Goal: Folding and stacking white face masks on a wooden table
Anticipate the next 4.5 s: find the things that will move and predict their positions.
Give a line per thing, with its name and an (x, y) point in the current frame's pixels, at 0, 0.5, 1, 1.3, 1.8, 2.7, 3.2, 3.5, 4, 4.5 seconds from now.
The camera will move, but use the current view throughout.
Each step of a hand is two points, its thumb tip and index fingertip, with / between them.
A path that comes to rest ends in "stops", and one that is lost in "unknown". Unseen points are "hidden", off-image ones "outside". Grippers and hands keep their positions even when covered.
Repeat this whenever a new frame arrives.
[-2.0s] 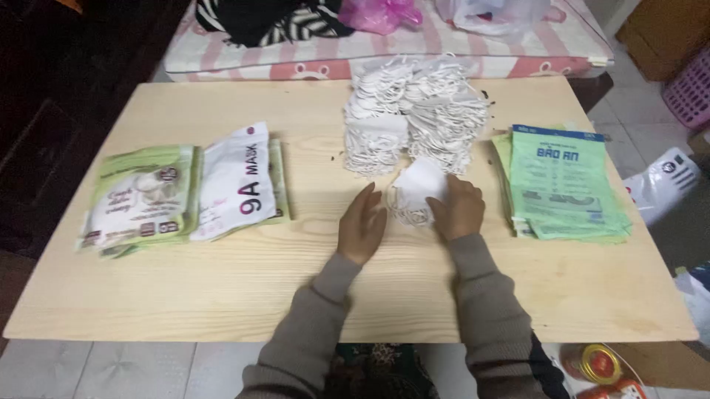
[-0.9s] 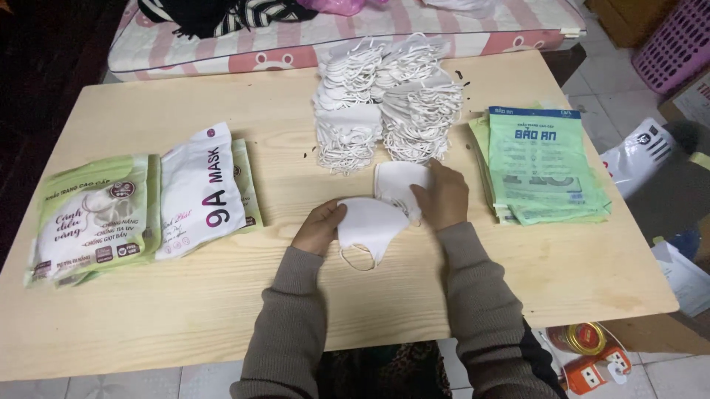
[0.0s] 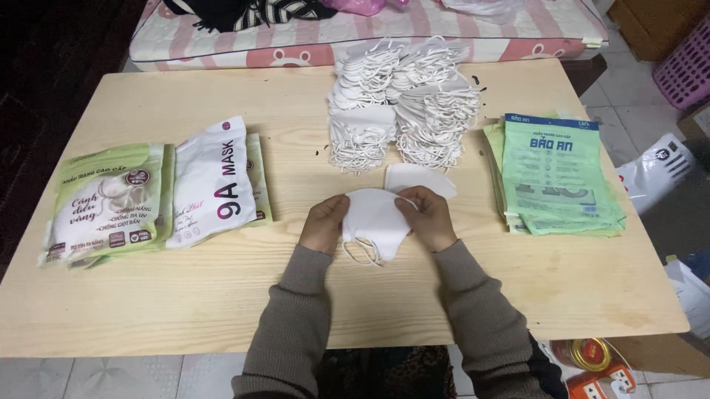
white face mask: (419, 180) (419, 180) (409, 184) (421, 178) (375, 218) (374, 220) (368, 220) hidden hidden hidden
left hand: (346, 199)/(355, 194) (344, 200)/(350, 194) (342, 200)/(349, 195) (339, 198)/(346, 193) (341, 199)/(348, 195) (345, 201)/(353, 194) (349, 204)/(354, 197) (341, 203)/(346, 196) stops
right hand: (399, 201)/(399, 195) (423, 181)/(437, 165) (421, 191)/(435, 164) (443, 173)/(449, 168) (391, 204)/(397, 190) (393, 204)/(395, 193) (385, 204)/(385, 199) (422, 183)/(435, 168) (418, 192)/(434, 166) (420, 191)/(433, 164)

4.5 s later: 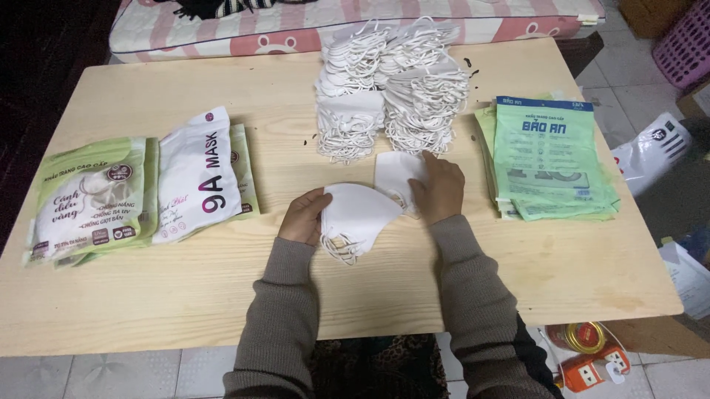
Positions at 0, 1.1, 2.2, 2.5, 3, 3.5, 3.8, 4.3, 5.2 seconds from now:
white face mask: (397, 174) (350, 209) hidden hidden hidden hidden hidden hidden hidden
white face mask: hidden (410, 168) (396, 194) (366, 209) hidden hidden hidden hidden hidden
white face mask: hidden hidden hidden (405, 167) (405, 167) (397, 173) (419, 164) (363, 203) hidden
left hand: (331, 196)/(335, 189) (336, 193)/(339, 185) (335, 190)/(341, 184) (336, 190)/(343, 185) (338, 192)/(343, 185) (335, 191)/(339, 185) (332, 189)/(336, 183) (334, 189)/(339, 182) (338, 198)/(331, 174)
right hand: (412, 181)/(425, 152) (386, 185)/(387, 181) (410, 176)/(414, 170) (387, 186)/(391, 183) (391, 179)/(392, 175) (415, 178)/(426, 153) (451, 157)/(458, 152) (387, 183)/(390, 180) (414, 170)/(421, 159)

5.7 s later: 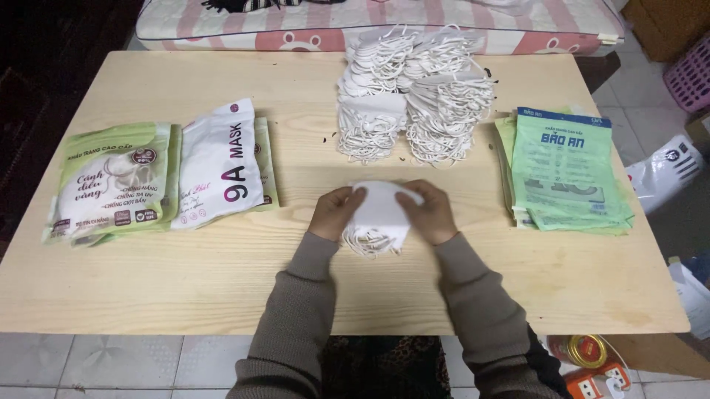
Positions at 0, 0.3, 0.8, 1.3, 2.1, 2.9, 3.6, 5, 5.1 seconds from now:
bundle of white face masks: (449, 100) (442, 104) (450, 104) (442, 175) (438, 160) stops
white face mask: hidden hidden hidden hidden hidden (434, 173) (381, 207) hidden hidden
white face mask: hidden hidden hidden hidden hidden hidden hidden (396, 197) (381, 204)
right hand: (395, 198)/(397, 187) (440, 117)/(449, 91) (467, 125)/(463, 110) (440, 225)/(434, 191) (453, 175)/(453, 152) (460, 162)/(460, 157) (405, 191)/(404, 188) (402, 195)/(409, 172) (393, 199)/(399, 182)

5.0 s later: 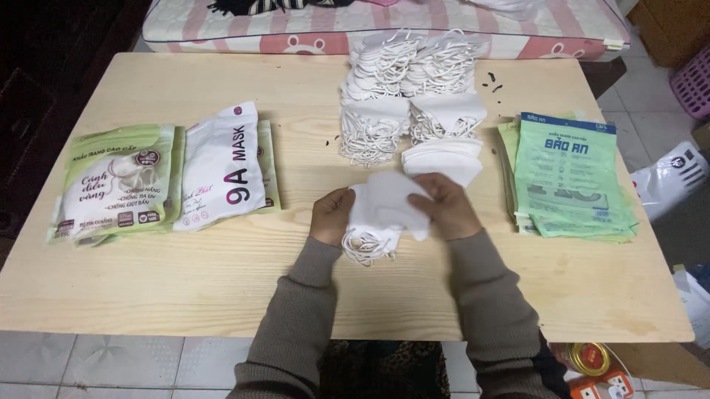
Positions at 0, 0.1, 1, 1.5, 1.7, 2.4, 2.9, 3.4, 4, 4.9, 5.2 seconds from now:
white face mask: (397, 201) (383, 207) hidden hidden hidden hidden hidden hidden hidden hidden hidden
white face mask: hidden hidden hidden (431, 176) (430, 176) (380, 210) hidden hidden hidden hidden hidden
white face mask: hidden hidden hidden hidden hidden hidden hidden hidden (431, 173) (379, 210) hidden
right hand: (404, 199)/(410, 176) (395, 203)/(401, 186) (446, 177)/(464, 150) (449, 179)/(463, 158) (455, 170)/(460, 166) (392, 196)/(401, 189) (443, 168)/(448, 158) (450, 176)/(467, 151) (448, 179)/(463, 154) (399, 201)/(402, 198) (428, 174)/(434, 167)

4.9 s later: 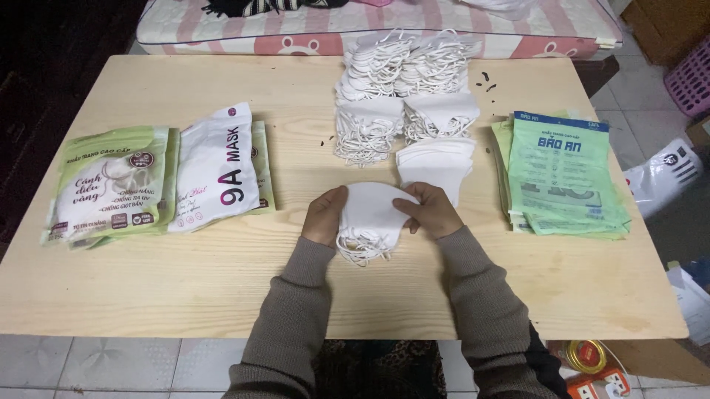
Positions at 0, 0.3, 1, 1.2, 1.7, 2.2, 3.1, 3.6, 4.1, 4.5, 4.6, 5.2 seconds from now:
white face mask: hidden hidden (424, 176) (423, 176) (390, 204) hidden hidden hidden hidden hidden hidden hidden
white face mask: hidden hidden hidden hidden hidden (424, 173) (415, 195) (382, 211) hidden hidden hidden hidden
left hand: (345, 190)/(352, 186) (353, 195)/(356, 187) (354, 206)/(362, 196) (355, 207)/(362, 196) (352, 191)/(360, 195) (354, 202)/(357, 203) (349, 190)/(355, 181) (353, 191)/(358, 183) (349, 192)/(354, 182) (347, 192)/(352, 186) (347, 194)/(353, 188) (353, 198)/(357, 189)
right hand: (394, 202)/(398, 199) (424, 176)/(429, 169) (434, 176)/(452, 156) (440, 173)/(449, 167) (406, 190)/(412, 181) (437, 177)/(452, 155) (419, 191)/(425, 179) (391, 203)/(399, 198) (439, 176)/(454, 154) (442, 178)/(455, 161) (446, 175)/(455, 166) (467, 162)/(477, 153)

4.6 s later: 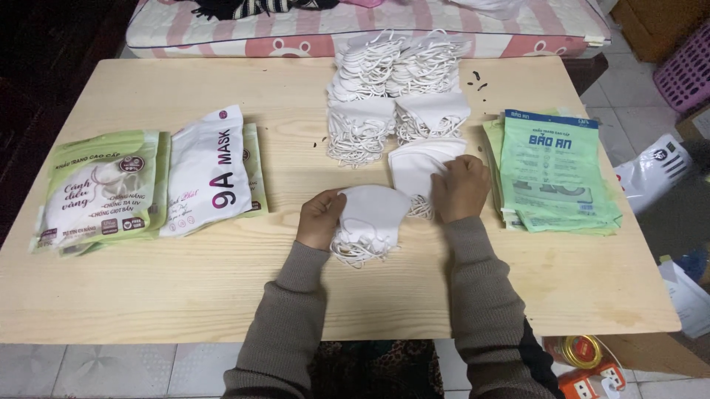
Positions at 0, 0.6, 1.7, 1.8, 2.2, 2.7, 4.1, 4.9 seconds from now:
white face mask: (417, 174) (429, 169) (397, 194) (398, 198) (376, 211) hidden hidden hidden
white face mask: hidden hidden hidden hidden hidden (419, 168) (380, 210) (360, 185)
left hand: (341, 196)/(346, 190) (347, 200)/(351, 191) (341, 196)/(346, 188) (344, 197)/(348, 188) (349, 198)/(352, 189) (350, 198)/(352, 187) (349, 197)/(352, 196) (321, 186)/(327, 179)
right hand: (439, 175)/(448, 166) (460, 162)/(469, 152) (419, 177)/(425, 173) (416, 179)/(424, 174) (399, 190)/(403, 185) (435, 177)/(450, 149) (427, 171)/(430, 167) (460, 157)/(462, 155)

